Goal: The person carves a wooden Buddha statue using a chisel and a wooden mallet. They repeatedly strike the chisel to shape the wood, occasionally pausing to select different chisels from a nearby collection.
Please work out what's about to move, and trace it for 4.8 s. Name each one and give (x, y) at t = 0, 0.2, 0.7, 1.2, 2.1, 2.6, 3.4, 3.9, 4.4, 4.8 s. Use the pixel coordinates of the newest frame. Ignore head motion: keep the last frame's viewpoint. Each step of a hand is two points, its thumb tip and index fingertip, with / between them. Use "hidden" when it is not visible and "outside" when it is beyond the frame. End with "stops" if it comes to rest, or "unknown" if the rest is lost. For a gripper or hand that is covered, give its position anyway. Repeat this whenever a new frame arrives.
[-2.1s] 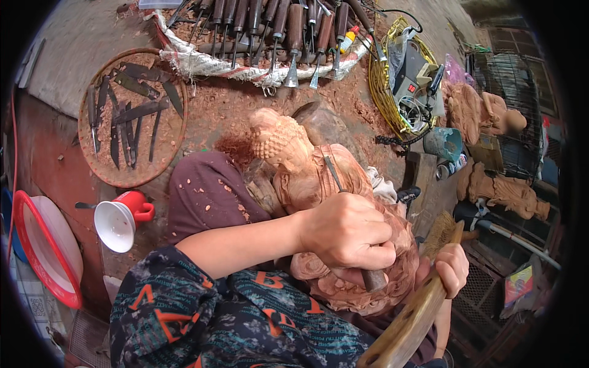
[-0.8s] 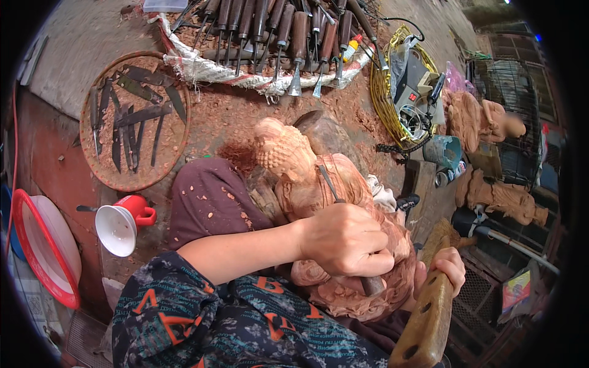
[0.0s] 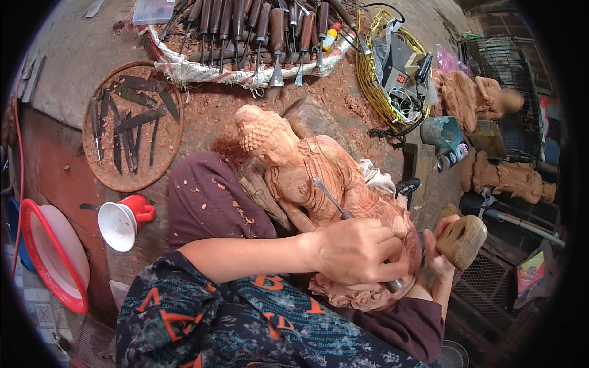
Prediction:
long wooden mallet with holes: (460, 239) (454, 241) (446, 244) (437, 247) (405, 230) (405, 221) (406, 218) (447, 270) (416, 302) (414, 302)
wood-handled chisel with small flared blade: (357, 230) (355, 228) (352, 225) (351, 225) outside (272, 3) (272, 3) (272, 3) (272, 3) hidden
wood-handled chisel with narrow dark blade: hidden hidden hidden hidden hidden hidden (309, 41) (358, 236) (349, 227) (356, 228)
left hand: (381, 279)/(399, 258) (378, 277)/(396, 257) (380, 267)/(392, 254) (378, 264)/(390, 253) (263, 6)/outside (287, 32)/(291, 32) (317, 60)/(317, 49) (374, 282)/(393, 267) (368, 276)/(380, 251) (377, 274)/(386, 251)
right hand: (422, 230)/(440, 224) (420, 232)/(439, 223) (416, 237)/(434, 221) (413, 239)/(431, 221) (400, 241)/(414, 219) (395, 240)/(413, 216) (396, 241)/(416, 213) (412, 245)/(437, 229) (412, 256)/(429, 256) (422, 248)/(435, 255)

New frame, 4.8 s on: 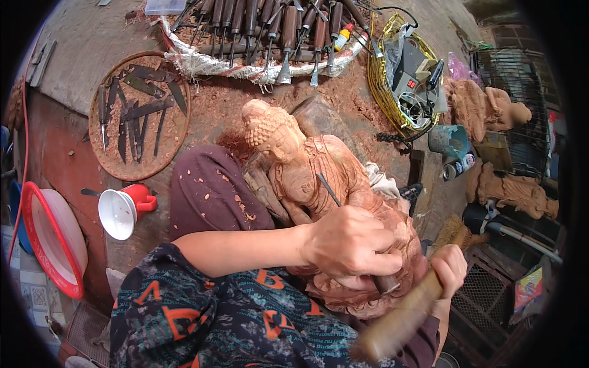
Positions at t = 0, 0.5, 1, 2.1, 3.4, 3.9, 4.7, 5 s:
long wooden mallet with holes: (411, 308) (407, 289) (406, 289) (414, 312) (405, 309) (399, 294) (395, 259) (396, 253)
wood-handled chisel with narrow dark blade: (357, 230) (352, 224) (350, 222) (336, 239) (335, 242) (336, 227) outside outside
left hand: (376, 278)/(386, 255) (374, 274)/(381, 253) (374, 276)/(381, 248) (362, 280)/(359, 265) (350, 285)/(348, 271) (374, 262)/(369, 247) (197, 2)/outside outside
right hand: (423, 253)/(435, 261) (426, 252)/(438, 258) (427, 251)/(440, 255) (418, 258)/(432, 266) (425, 254)/(432, 259) (419, 249)/(429, 254) (393, 253)/(411, 238) (393, 254)/(411, 236)

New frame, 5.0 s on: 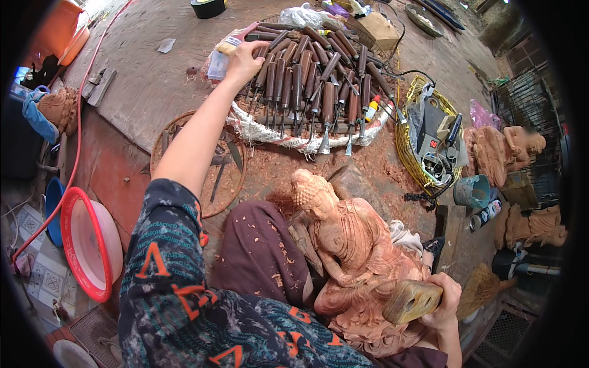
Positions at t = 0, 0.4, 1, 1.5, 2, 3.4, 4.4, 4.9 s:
long wooden mallet with holes: (413, 300) (414, 299) (407, 299) (402, 299) (400, 301) (418, 345) (404, 350) (408, 347)
chisel with green collar: hidden hidden hidden (343, 95) (344, 95) (355, 278) (351, 279) (356, 280)
left hand: (262, 61)/(267, 47) (270, 104)/(267, 87) (282, 98)/(281, 91) (316, 98)/(318, 90) (366, 119)/(363, 117) (377, 317)/(373, 307) (376, 326)/(365, 313) (382, 319)/(366, 312)
right hand: (410, 301)/(428, 284) (413, 299)/(428, 284) (413, 298)/(424, 283) (411, 299)/(422, 282) (411, 297)/(421, 282) (424, 295)/(437, 296) (420, 299)/(426, 304) (436, 300)/(423, 313)

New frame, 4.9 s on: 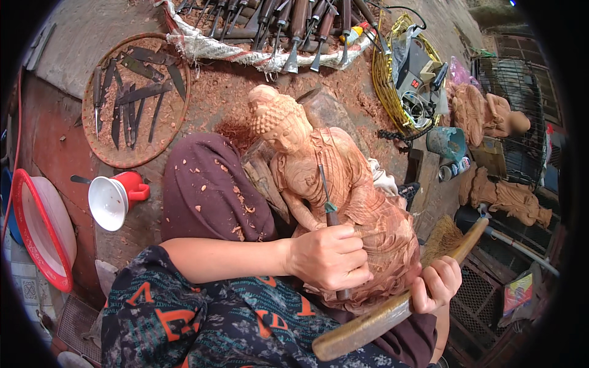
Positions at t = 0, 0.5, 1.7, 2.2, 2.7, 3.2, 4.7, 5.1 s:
long wooden mallet with holes: (398, 308) (399, 295) (399, 308) (398, 298) (397, 300) (393, 300) (391, 294) (386, 284)
chisel with green collar: (333, 230) (331, 227) (325, 222) (320, 219) (336, 225) (339, 213) (315, 216) (307, 213)
left hand: (367, 277)/(349, 269) (362, 275)/(345, 268) (351, 274)/(330, 264) (331, 269)/(321, 263) (351, 287)/(335, 277) (362, 279)/(355, 268) (342, 273)/(324, 261) (312, 271)/(309, 257)
right hand: (422, 256)/(414, 272) (429, 257)/(415, 272) (422, 259)/(407, 277) (431, 256)/(410, 270) (425, 258)/(407, 275) (419, 256)/(404, 273) (411, 264)/(407, 270) (410, 263)/(408, 259)

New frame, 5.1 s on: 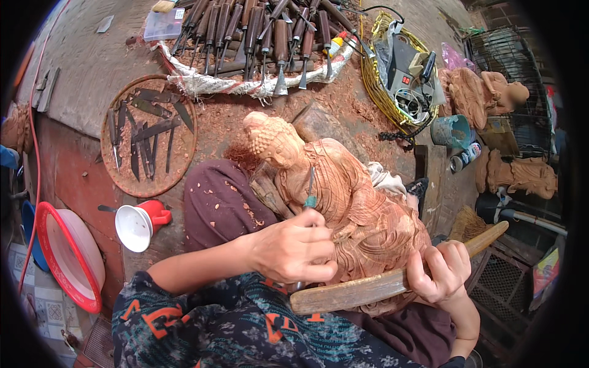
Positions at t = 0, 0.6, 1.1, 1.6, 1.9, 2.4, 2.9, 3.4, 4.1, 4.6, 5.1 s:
long wooden mallet with holes: (394, 282) (376, 313) (306, 267) (322, 171) (297, 194) (289, 209) (262, 240) (314, 204) (405, 185) (375, 253) (381, 260)
chisel with green collar: (308, 221) (297, 237) (270, 215) hidden hidden hidden hidden hidden (273, 140) (298, 33) (298, 33)
left hand: (319, 275)/(315, 262) (317, 236)/(303, 233) (298, 205)/(289, 200) (274, 188)/(262, 149) (275, 215)/(264, 186) (282, 227)/(272, 193) (290, 235)/(281, 197) (242, 179)/(283, 166) (297, 159)/(295, 121) (285, 46)/(284, 17) (321, 71)/(320, 44)
right hand: (418, 258)/(413, 254) (406, 272)/(395, 267) (402, 230)/(367, 182) (416, 189)/(404, 119) (397, 205)/(387, 135) (393, 213)/(382, 141) (350, 213)/(319, 139) (365, 186)/(313, 113) (446, 202)/(451, 152) (405, 256)/(408, 221) (391, 265)/(378, 236)

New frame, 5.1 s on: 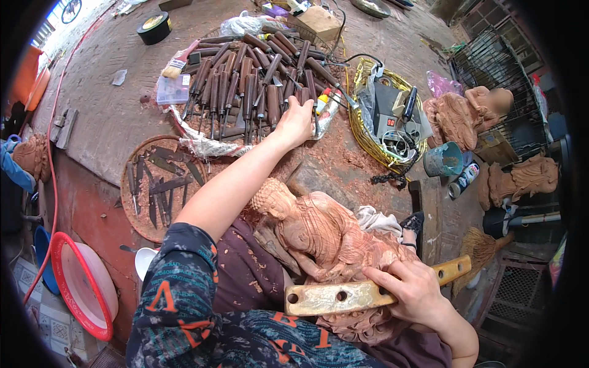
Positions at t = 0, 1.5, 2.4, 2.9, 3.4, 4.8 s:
long wooden mallet with holes: (373, 293) (374, 289) (435, 285) (401, 334) (381, 348) (380, 343)
slim brown-handled gouge: hidden (202, 105) (330, 260) (306, 274) (297, 271) (298, 269)
left hand: (313, 127)/(310, 101) (206, 104)/(209, 96) (355, 307)/(367, 312) (337, 328)/(331, 314) (325, 322)/(329, 297) (331, 315)/(327, 296)
right hand: (385, 297)/(366, 271) (389, 295)/(376, 267) (414, 286)/(438, 252) (401, 291)/(417, 277) (401, 296)/(392, 300) (401, 306)/(394, 305)

